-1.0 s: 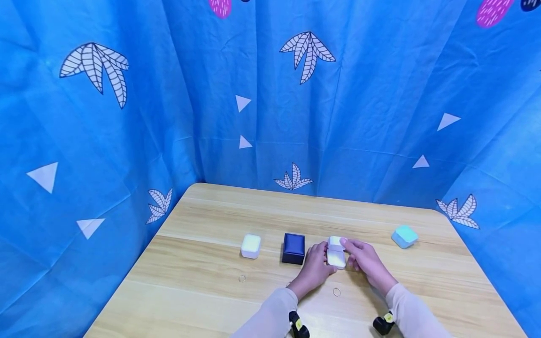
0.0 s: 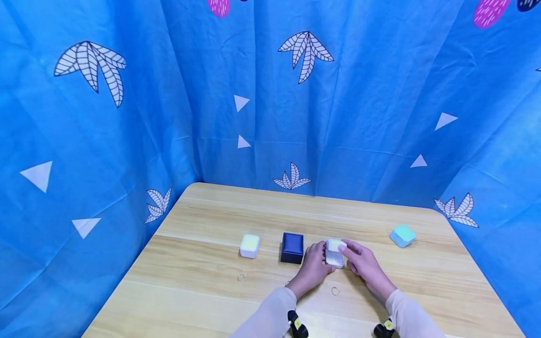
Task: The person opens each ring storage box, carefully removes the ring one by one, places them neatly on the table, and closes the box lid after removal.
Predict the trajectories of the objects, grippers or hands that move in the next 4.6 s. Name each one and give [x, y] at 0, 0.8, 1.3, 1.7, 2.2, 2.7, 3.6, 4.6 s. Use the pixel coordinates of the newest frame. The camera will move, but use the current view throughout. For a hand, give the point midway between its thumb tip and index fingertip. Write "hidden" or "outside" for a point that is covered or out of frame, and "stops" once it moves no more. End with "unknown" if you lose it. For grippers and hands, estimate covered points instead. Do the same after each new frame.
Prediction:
left hand: [328, 257] [329, 258] [329, 258] [331, 259] [334, 252] [342, 238] [368, 229] [388, 233]
right hand: [338, 244] [337, 253] [337, 255] [336, 254] [341, 250] [359, 244] [398, 234] [406, 236]

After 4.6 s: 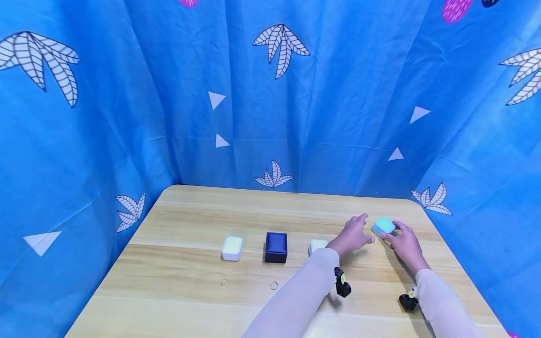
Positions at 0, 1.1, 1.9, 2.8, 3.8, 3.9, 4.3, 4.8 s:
turquoise ring box: [384, 228] [377, 237] [376, 241] [371, 248] [363, 255] stops
left hand: [370, 227] [372, 235] [373, 242] [366, 249] [358, 255] stops
right hand: [387, 228] [379, 236] [379, 240] [374, 248] [365, 253] stops

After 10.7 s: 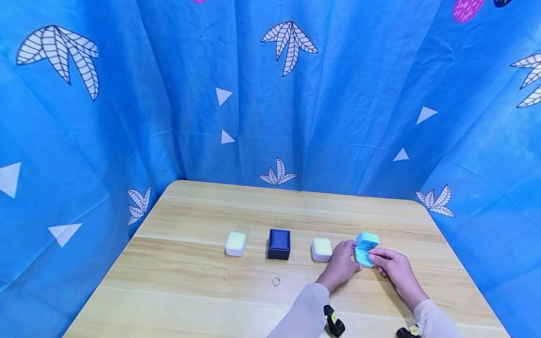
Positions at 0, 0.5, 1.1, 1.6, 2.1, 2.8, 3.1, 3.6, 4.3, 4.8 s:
thin metal ring: [369, 257] [367, 268] [372, 283] [369, 287] stops
right hand: [366, 254] [368, 265] [369, 280] [366, 285] [365, 285] [366, 273] [373, 254] [376, 232] [371, 241] [371, 244]

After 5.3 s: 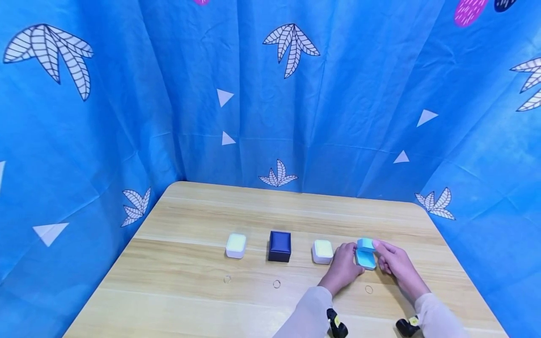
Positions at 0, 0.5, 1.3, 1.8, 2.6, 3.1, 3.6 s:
right hand: [372, 243] [372, 244] [370, 253] stops

